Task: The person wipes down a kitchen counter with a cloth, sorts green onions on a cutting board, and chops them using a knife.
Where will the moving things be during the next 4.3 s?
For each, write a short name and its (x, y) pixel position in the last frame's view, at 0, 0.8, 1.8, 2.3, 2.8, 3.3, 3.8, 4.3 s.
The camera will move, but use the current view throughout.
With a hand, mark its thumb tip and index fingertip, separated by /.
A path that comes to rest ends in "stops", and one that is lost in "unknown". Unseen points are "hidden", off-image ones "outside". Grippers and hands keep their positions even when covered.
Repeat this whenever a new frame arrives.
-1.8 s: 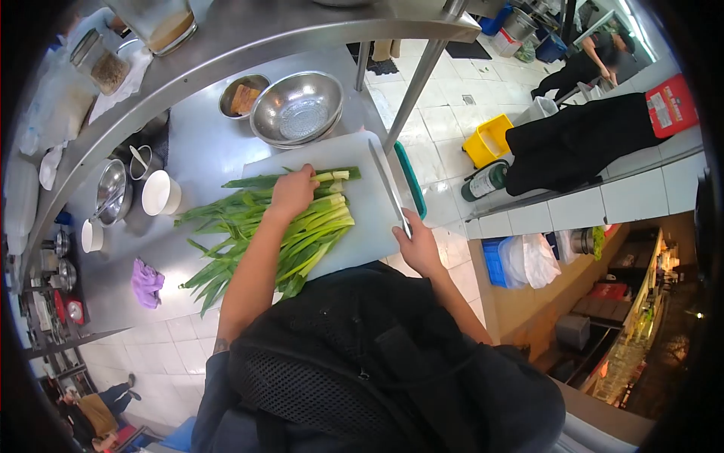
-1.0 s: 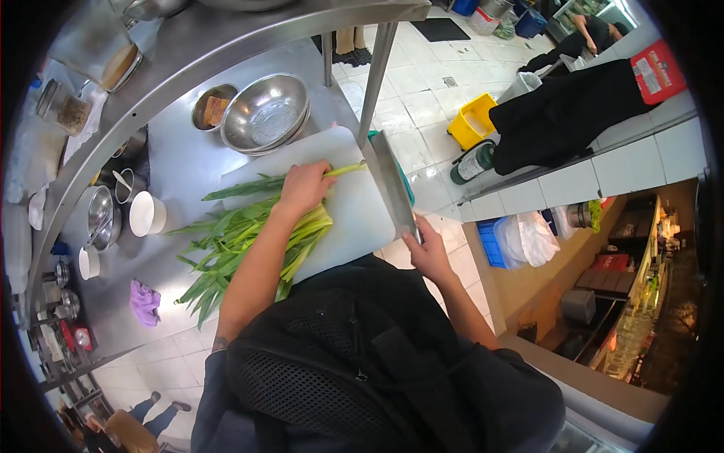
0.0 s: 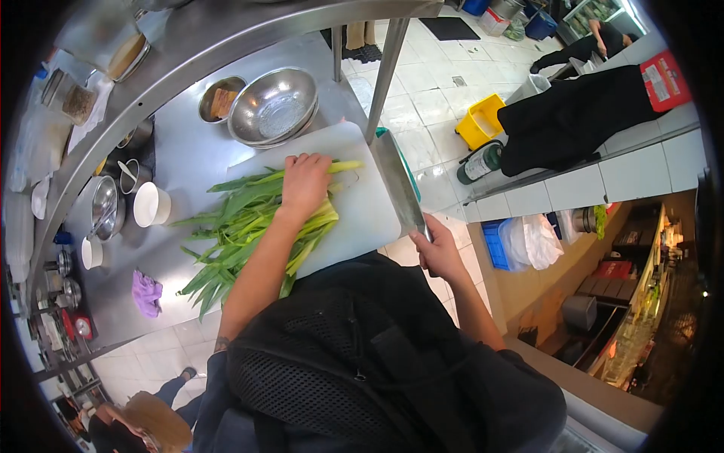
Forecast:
steel cleaver knife: (402, 193) (385, 197) (370, 173) stops
green onion stalk: (295, 172) (263, 173) (254, 172) (255, 169) (255, 169) (255, 169) hidden hidden
long green onion leaf: hidden hidden (290, 179) (266, 191) (256, 179) (134, 169) (238, 181) (269, 162)
left hand: (327, 174)/(327, 164) (292, 160)/(291, 156) (278, 179)/(279, 156) (249, 197)/(247, 190) (221, 168)/(227, 158) (76, 184)/(57, 161) (216, 174)/(225, 161) (309, 166)/(313, 152)
right hand: (412, 232)/(410, 214) (394, 233)/(395, 213) (377, 213)/(383, 192) stops

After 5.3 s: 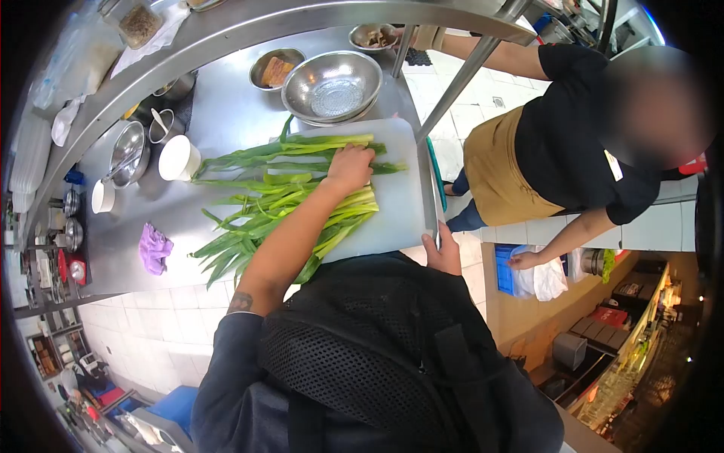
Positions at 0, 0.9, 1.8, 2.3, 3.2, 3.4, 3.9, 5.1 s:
steel cleaver knife: (430, 195) (413, 196) (415, 191) (438, 189) (419, 188) hidden hidden (418, 184)
green onion leaf: hidden hidden hidden (335, 165) (348, 148) (351, 134) (337, 152) hidden
left hand: (368, 167)/(370, 158) (368, 169)/(368, 158) (349, 142)/(353, 136) (328, 176)/(331, 175) (324, 135)/(322, 133) (319, 122)/(317, 120) (315, 150)/(313, 142) (275, 190)/(279, 180)

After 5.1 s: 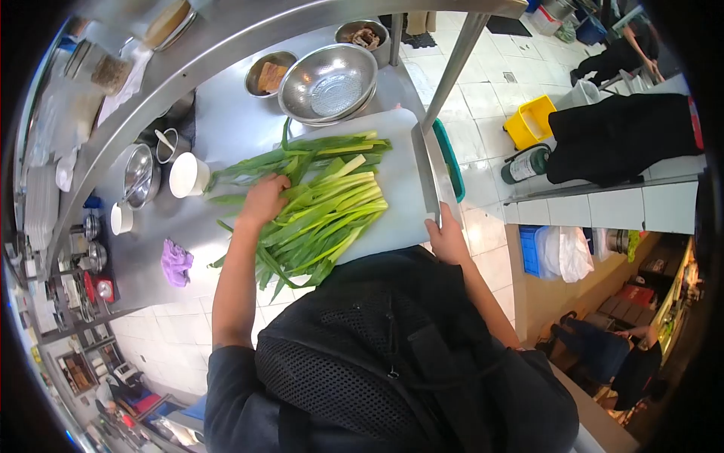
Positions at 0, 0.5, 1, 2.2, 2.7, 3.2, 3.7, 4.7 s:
steel cleaver knife: (427, 177) (425, 179) (425, 176) (423, 177) (422, 175) (422, 176) (423, 175) (497, 194)
green onion stalk: (303, 188) (307, 160) (317, 157) hidden hidden hidden hidden hidden
green onion stalk: hidden hidden (306, 186) (318, 142) (316, 144) hidden hidden hidden
green onion stalk: hidden hidden hidden hidden (311, 197) (311, 157) (314, 148) (318, 155)
left hand: (283, 197)/(286, 187) (288, 166)/(285, 157) (317, 183)/(316, 174) (329, 140)/(332, 132) (315, 193)/(318, 189) (310, 148)/(317, 143) (322, 142)/(325, 135) (434, 137)/(439, 122)
right hand: (428, 219)/(435, 197) (428, 219)/(435, 198) (428, 221)/(434, 202) (427, 220)/(435, 200) (426, 221)/(433, 200) (427, 220)/(434, 199) (428, 220)/(435, 198) (472, 239)/(485, 224)

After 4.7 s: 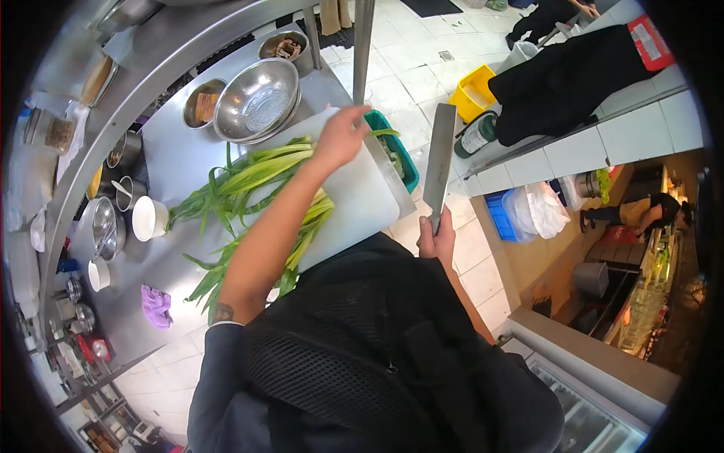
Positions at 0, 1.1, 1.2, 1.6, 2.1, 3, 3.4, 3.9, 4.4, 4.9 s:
steel cleaver knife: (439, 165) (356, 166) (359, 167) (368, 173) (373, 178) (365, 171) (367, 171) (379, 182) (379, 207) (365, 207)
broad green onion leaf: hidden (274, 193) (274, 186) (272, 146) (297, 141) (263, 155) hidden hidden hidden hidden
green onion stalk: hidden hidden hidden hidden hidden (257, 202) (261, 187) (299, 174) (322, 194) (310, 194)
left hand: (361, 126)/(363, 111) (268, 199)/(266, 191) (264, 198)/(263, 192) (259, 146)/(266, 144) (280, 143)/(286, 141) (253, 203)/(251, 199) (265, 173)/(261, 181) (310, 165)/(303, 164) (325, 175)/(318, 173) (301, 131)/(297, 130)
right hand: (424, 216)/(434, 198) (376, 206)/(377, 182) (377, 208)/(379, 184) (384, 217)/(388, 193) (387, 222)/(391, 197) (385, 212)/(385, 188) (383, 214)/(385, 190) (382, 221)/(389, 195) (409, 246)/(401, 232) (391, 237)/(384, 229)

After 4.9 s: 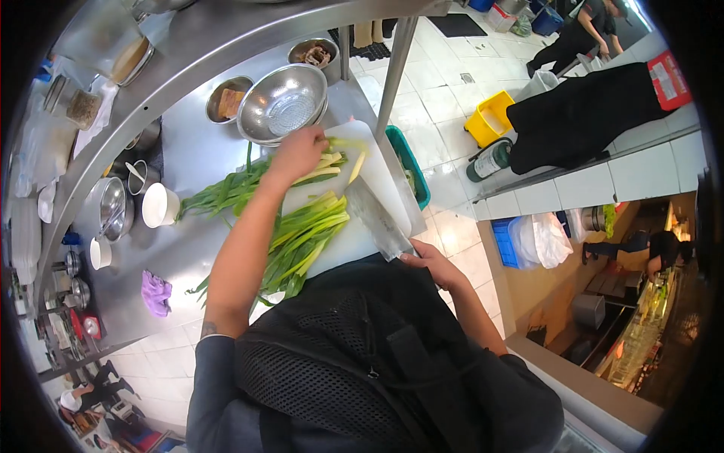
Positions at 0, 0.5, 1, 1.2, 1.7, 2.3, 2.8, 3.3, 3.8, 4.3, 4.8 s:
steel cleaver knife: (379, 222) (428, 215) (391, 213) (398, 206) (407, 198) (403, 185) (379, 194) (383, 197) (384, 196) (397, 190) (396, 205)
green onion stalk: (328, 204) (337, 204) (334, 208) (331, 209) (333, 206) (306, 199) (268, 184) (277, 187) (275, 187) hidden hidden
thick green onion stalk: hidden hidden hidden hidden hidden hidden hidden hidden (272, 230) (285, 207) (281, 213)
left hand: (326, 141)/(321, 140) (359, 195)/(360, 190) (356, 204)/(353, 196) (346, 202)/(349, 196) (332, 175)/(332, 166) (332, 189)/(340, 180) (235, 182)/(242, 168) (288, 171)/(289, 161) (286, 227)/(282, 214) (308, 200)/(302, 189) (298, 214)/(296, 194)
right hand: (402, 255)/(395, 246) (426, 257)/(431, 241) (407, 250)/(410, 238) (410, 248)/(413, 234) (420, 238)/(422, 228) (414, 225)/(416, 211) (398, 230)/(399, 215) (398, 234)/(401, 215) (398, 236)/(400, 215) (402, 228)/(404, 220) (408, 241)/(407, 237)

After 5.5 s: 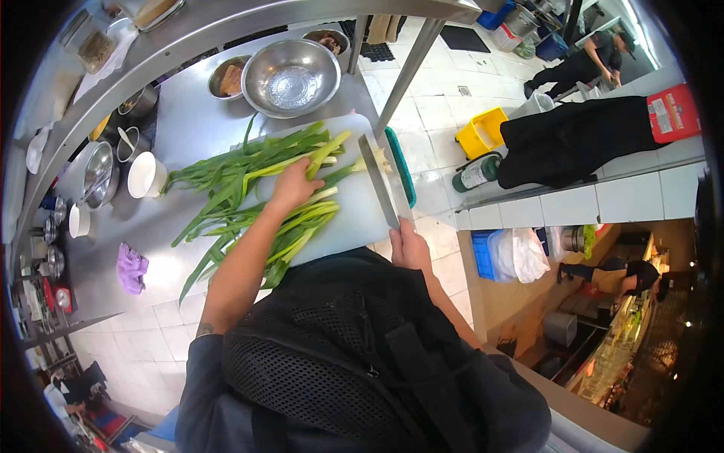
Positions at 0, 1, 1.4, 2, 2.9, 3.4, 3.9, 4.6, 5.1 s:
steel cleaver knife: (380, 186) (401, 188) (377, 196) (393, 190) (383, 175) (383, 175) (383, 175) (410, 203) (396, 194)
thick green onion stalk: (292, 181) (311, 196) (309, 196) (304, 175) (363, 175) (313, 155) (353, 191) (325, 162) (322, 184)
left hand: (321, 182)/(311, 164) (335, 201)/(333, 184) (333, 192)/(331, 184) (322, 175)/(315, 175) (359, 175)/(356, 171) (325, 150)/(328, 155) (357, 187)/(360, 182) (345, 168)/(345, 160) (334, 182)/(335, 168)
right hand: (393, 228)/(397, 217) (400, 228)/(406, 217) (392, 237)/(393, 228) (397, 233)/(402, 211) (373, 191)/(365, 187) (389, 190)/(386, 187) (362, 187)/(365, 181) (403, 254)/(412, 234) (392, 245)/(398, 234)

